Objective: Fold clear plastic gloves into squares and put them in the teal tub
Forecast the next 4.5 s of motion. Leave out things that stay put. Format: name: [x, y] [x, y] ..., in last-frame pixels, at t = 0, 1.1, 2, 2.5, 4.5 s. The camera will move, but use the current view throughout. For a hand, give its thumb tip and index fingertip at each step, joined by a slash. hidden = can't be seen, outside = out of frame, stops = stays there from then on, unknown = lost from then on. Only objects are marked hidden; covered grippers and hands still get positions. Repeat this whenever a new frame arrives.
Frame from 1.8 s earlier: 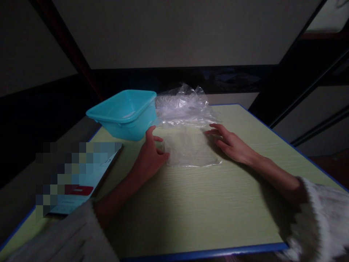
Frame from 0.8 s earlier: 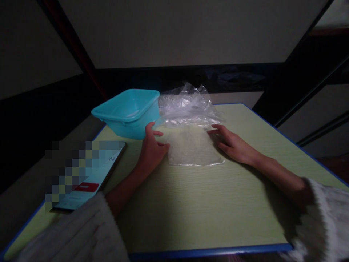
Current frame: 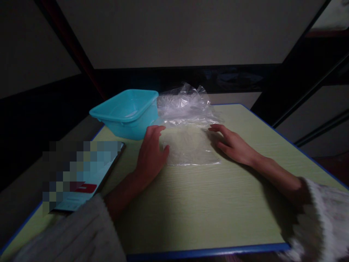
clear plastic glove: [189, 146] [187, 147] [185, 146] [188, 147] [192, 163]
left hand: [165, 146]/[167, 130] [199, 178]/[189, 152] [186, 164]/[177, 143] [188, 168]/[183, 148] [173, 148]/[175, 157]
right hand: [217, 142]/[208, 128] [194, 178]/[189, 151] [199, 170]/[192, 153] [209, 157]/[203, 161] [207, 142]/[212, 144]

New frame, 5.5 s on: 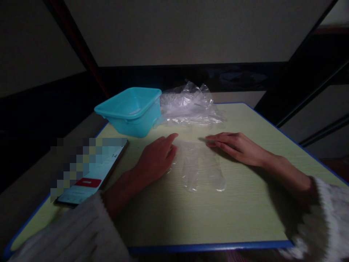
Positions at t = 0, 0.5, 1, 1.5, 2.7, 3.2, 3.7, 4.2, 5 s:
clear plastic glove: [195, 162] [186, 159] [188, 159] [187, 159] [183, 158] [183, 157] [186, 160] stops
left hand: [174, 147]/[177, 136] [177, 146]/[180, 135] [182, 161]/[181, 139] [181, 165]/[179, 139] [173, 144]/[177, 126] [165, 136]/[169, 127] [170, 141]/[172, 130] [181, 150]/[190, 144] [182, 154]/[189, 153]
right hand: [215, 144]/[202, 141] [212, 156]/[197, 152] [209, 162]/[197, 142] [209, 164]/[198, 140] [206, 161]/[193, 161] [200, 165]/[189, 141] [205, 170]/[195, 142] [210, 181]/[206, 178] [213, 185]/[217, 191]

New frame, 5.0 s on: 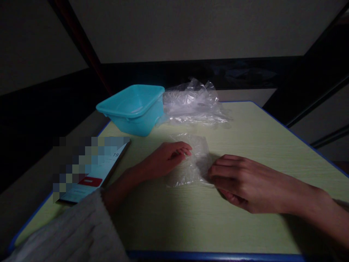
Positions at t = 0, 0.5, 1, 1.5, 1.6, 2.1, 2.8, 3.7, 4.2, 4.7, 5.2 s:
clear plastic glove: [190, 162] [197, 156] [192, 151] [194, 149] [193, 147] [188, 143] [195, 154] [191, 155] [196, 157] [197, 155] [203, 153]
left hand: [185, 155]/[192, 154] [199, 191]/[194, 171] [193, 170]/[194, 173] [180, 146]/[182, 158] [174, 140]/[177, 154] [167, 138]/[168, 136] [177, 155]/[179, 145] [175, 141]/[179, 140] [201, 170]/[198, 147] [205, 180]/[195, 151] [196, 170]/[200, 144]
right hand: [217, 189]/[222, 196] [226, 177]/[219, 181] [216, 176]/[204, 170] [215, 161]/[224, 170] [213, 150]/[221, 159] [204, 138]/[207, 144] [214, 142]/[211, 138] [206, 148]/[198, 138] [197, 157]/[194, 139] [199, 155]/[197, 138] [216, 139]/[206, 130]

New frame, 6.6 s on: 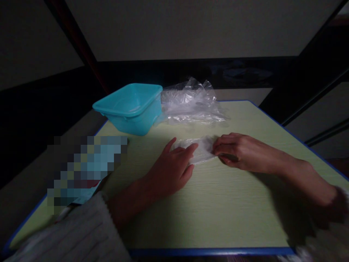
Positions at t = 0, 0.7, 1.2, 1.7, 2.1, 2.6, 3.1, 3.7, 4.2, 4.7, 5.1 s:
clear plastic glove: [200, 150] [199, 150] [199, 155] [197, 152] [198, 154] [199, 161] [200, 158] [199, 155] [198, 157] [190, 160] [188, 160]
left hand: [191, 165]/[200, 147] [194, 169]/[205, 159] [182, 154]/[191, 146] [203, 179]/[200, 176] [197, 172]/[197, 178] [194, 174]/[195, 176] [187, 168]/[190, 176] [182, 155]/[184, 156] [179, 155]/[179, 140] stops
right hand: [221, 155]/[216, 160] [221, 156]/[221, 161] [215, 181]/[217, 187] [210, 180]/[213, 186] [207, 191]/[208, 183] [217, 170]/[212, 172] [214, 169]/[213, 173] [205, 153]/[210, 148] [212, 146]/[209, 144] [188, 177]/[183, 152] [186, 184]/[182, 151]

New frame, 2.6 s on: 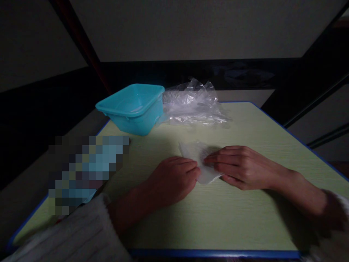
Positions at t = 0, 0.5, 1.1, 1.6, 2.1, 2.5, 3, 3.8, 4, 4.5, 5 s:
clear plastic glove: [200, 162] [201, 159] [200, 156] [199, 157] [190, 161] [189, 161] [199, 165] [200, 161] stops
left hand: [195, 175]/[196, 177] [188, 169]/[190, 177] [183, 156]/[185, 157] [180, 156]/[180, 140] [182, 154]/[181, 141] [181, 154]/[179, 142] [201, 171]/[200, 151] [204, 178]/[195, 152] [202, 177]/[194, 150] [190, 161]/[197, 160] [194, 169]/[196, 163]
right hand: [218, 171]/[213, 173] [215, 170]/[214, 174] [206, 155]/[211, 150] [213, 147]/[210, 145] [188, 178]/[184, 153] [187, 184]/[183, 152] [191, 188]/[189, 150] [199, 187]/[196, 149] [201, 189]/[196, 149] [211, 171]/[202, 162] [212, 165]/[204, 164]

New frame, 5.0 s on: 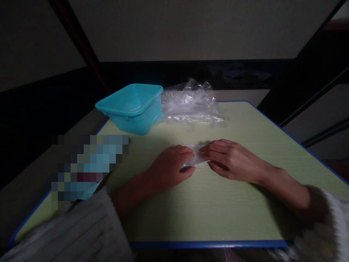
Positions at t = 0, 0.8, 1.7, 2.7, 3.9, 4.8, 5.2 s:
clear plastic glove: [197, 156] [199, 152] [199, 151] [198, 152] [197, 141] [197, 90] [213, 76]
teal plastic tub: [133, 108] [133, 108] [133, 108] [133, 108] [133, 108] [148, 96] [191, 115]
left hand: [193, 167]/[195, 160] [190, 156]/[193, 157] [191, 146]/[188, 152] [189, 146]/[187, 149] [184, 149]/[186, 127] [143, 119]/[153, 121] [172, 145]/[183, 150]
right hand: [210, 162]/[202, 162] [207, 150]/[205, 154] [207, 148]/[214, 135] [202, 157]/[196, 142] [199, 147]/[194, 131] [200, 92]/[194, 72] [214, 80]/[208, 63]

